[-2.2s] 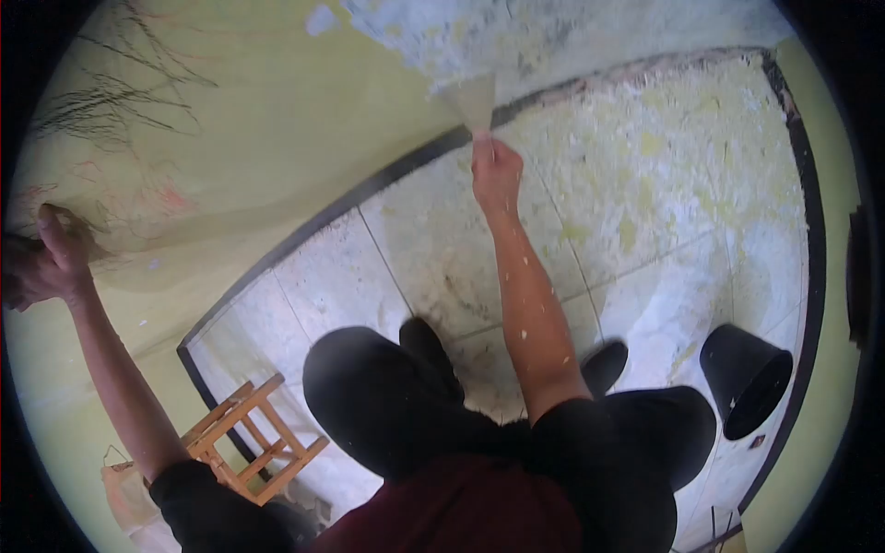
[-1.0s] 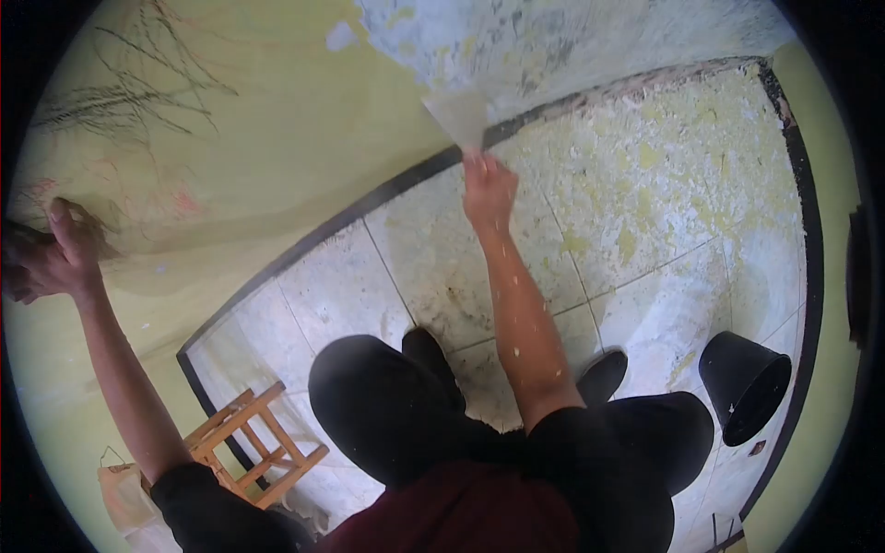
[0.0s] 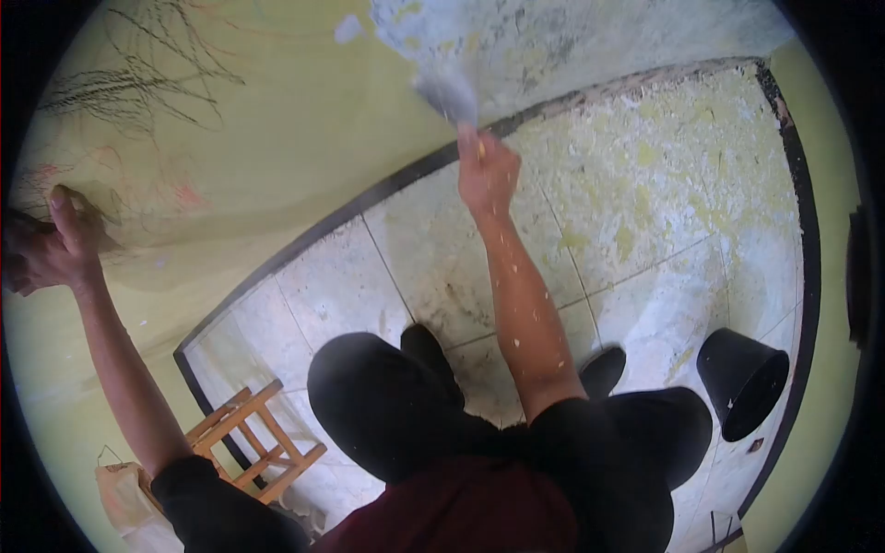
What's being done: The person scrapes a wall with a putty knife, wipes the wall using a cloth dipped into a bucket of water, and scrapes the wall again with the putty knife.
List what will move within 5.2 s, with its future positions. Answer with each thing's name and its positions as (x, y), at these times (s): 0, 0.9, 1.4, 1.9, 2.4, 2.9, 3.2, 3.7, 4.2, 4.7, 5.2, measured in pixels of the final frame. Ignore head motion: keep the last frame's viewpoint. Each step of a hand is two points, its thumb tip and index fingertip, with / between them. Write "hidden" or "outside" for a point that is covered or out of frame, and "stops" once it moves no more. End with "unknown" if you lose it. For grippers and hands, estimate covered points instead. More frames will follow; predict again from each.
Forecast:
metal putty knife with yellow handle: (455, 102) (477, 115) (478, 121) (472, 118) (468, 112) (458, 90) (464, 99) (457, 94) (463, 98) stops

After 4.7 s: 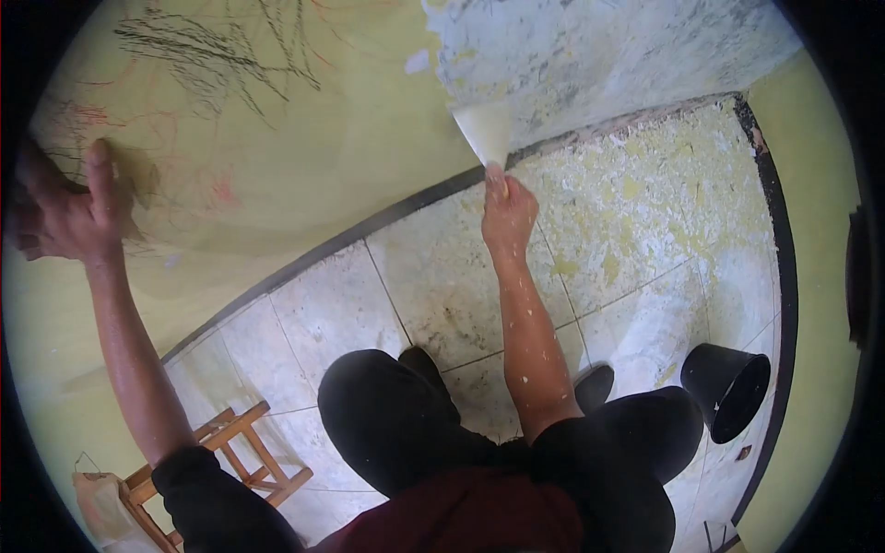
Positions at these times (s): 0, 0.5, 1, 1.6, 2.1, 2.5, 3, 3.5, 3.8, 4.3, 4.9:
metal putty knife with yellow handle: (488, 138) (487, 137) (481, 127) (488, 129) (484, 103) (494, 111) (490, 90) (484, 99) (488, 112) (503, 95) (512, 59)
right hand: (488, 158)/(492, 190) (487, 165)/(490, 198) (484, 165)/(488, 196) (485, 151)/(484, 179) (481, 136)/(492, 169) (492, 136)/(498, 168) (490, 129)/(494, 176) (486, 134)/(481, 181) (484, 146)/(480, 187) (494, 137)/(494, 167) (496, 133)/(497, 144)

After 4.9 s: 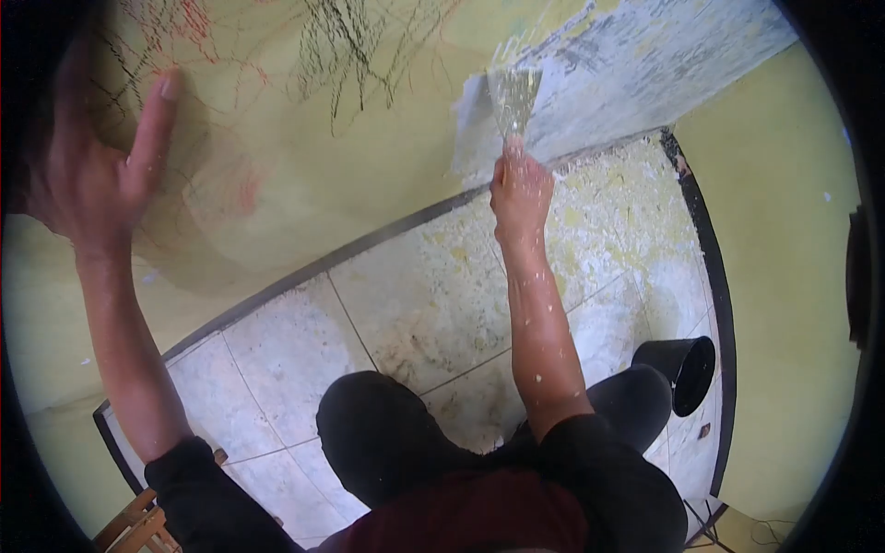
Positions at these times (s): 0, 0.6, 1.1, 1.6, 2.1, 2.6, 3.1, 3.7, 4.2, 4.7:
metal putty knife with yellow handle: (514, 109) (524, 100) (513, 109) (504, 148) (542, 186) (565, 211) (580, 229) (494, 234) hidden hidden
right hand: (495, 168)/(494, 177) (505, 147)/(511, 166) (510, 143)/(506, 184) (493, 184)/(497, 203) (512, 251)/(501, 252) (523, 251)/(522, 252) (569, 228)/(576, 236) (488, 243)/(495, 228) (533, 219)/(533, 211) unknown

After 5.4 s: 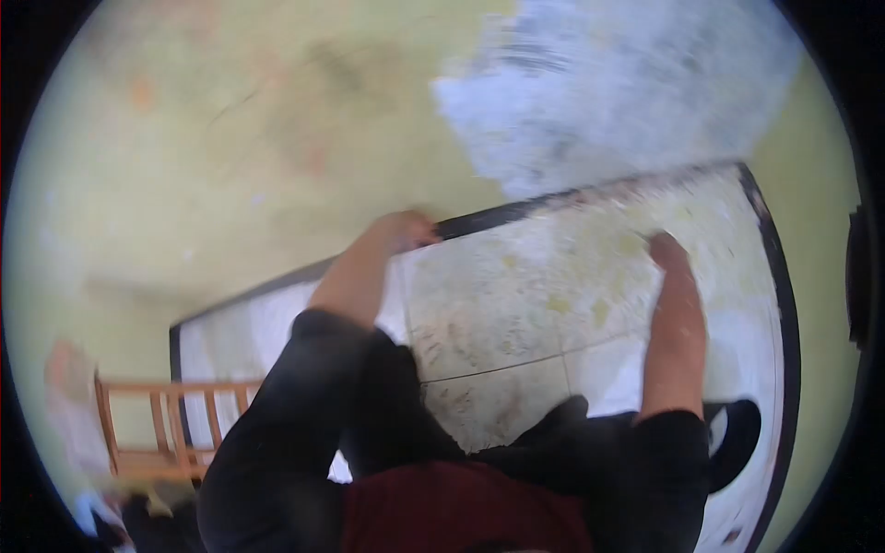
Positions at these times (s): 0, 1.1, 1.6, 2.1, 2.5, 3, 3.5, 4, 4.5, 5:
metal putty knife with yellow handle: (644, 238) (607, 246) (612, 230) (616, 240) (619, 250) (620, 232) (621, 213) (493, 218) (489, 191) (477, 192)
left hand: (441, 247)/(435, 230) (423, 234)/(420, 220) (409, 128)/(449, 117) unknown
right hand: (653, 245)/(653, 248) (602, 255)/(600, 246) (614, 250)/(616, 247) (606, 238)/(611, 239) (624, 257)/(619, 255) (591, 237)/(589, 230) (621, 224)/(621, 212) (488, 226)/(498, 218) (481, 200)/(490, 195) (464, 206)/(476, 200)

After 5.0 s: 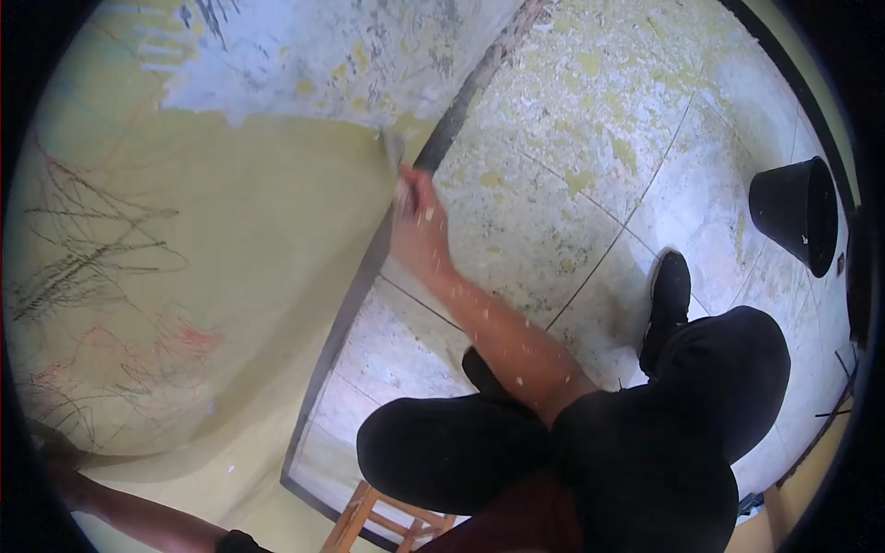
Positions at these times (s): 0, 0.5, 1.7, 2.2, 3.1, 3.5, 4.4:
metal putty knife with yellow handle: (396, 156) (406, 138) (404, 167) (404, 168) (414, 155) (435, 128) (440, 126)
right hand: (398, 188)/(404, 166) (409, 172)/(409, 156) (421, 169)/(420, 163) (415, 190)/(414, 182) (426, 173)/(427, 164) (431, 158)/(434, 155) (437, 154)/(438, 150)

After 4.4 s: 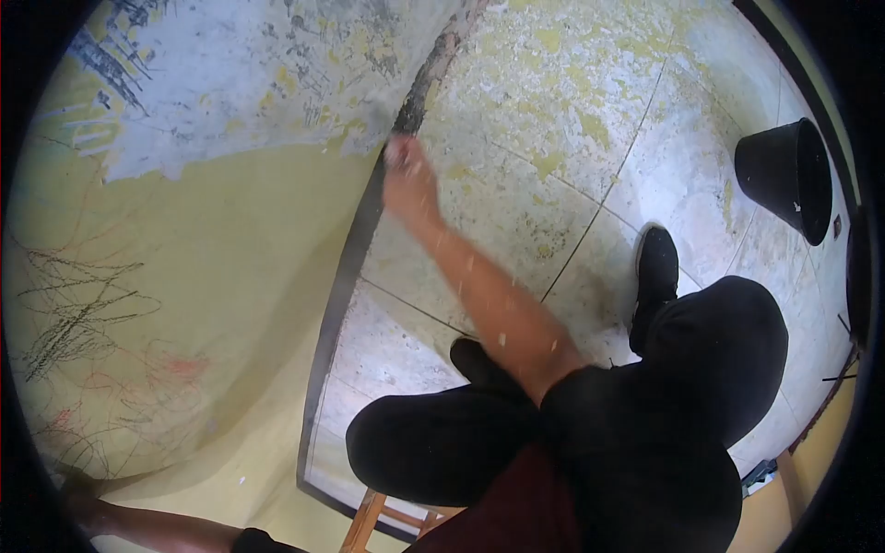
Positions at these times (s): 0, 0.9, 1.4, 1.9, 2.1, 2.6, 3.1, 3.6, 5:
metal putty knife with yellow handle: (390, 127) (333, 166) (354, 152) (377, 129) (362, 117) (334, 167) (341, 154) (362, 123) (361, 117)
right hand: (389, 157)/(392, 152) (340, 196)/(347, 174) (350, 178)/(351, 171) (364, 155)/(365, 155) (364, 148)/(366, 140) (353, 197)/(355, 172) (355, 188)/(357, 158) (360, 158)/(356, 149) (377, 164)/(374, 130)

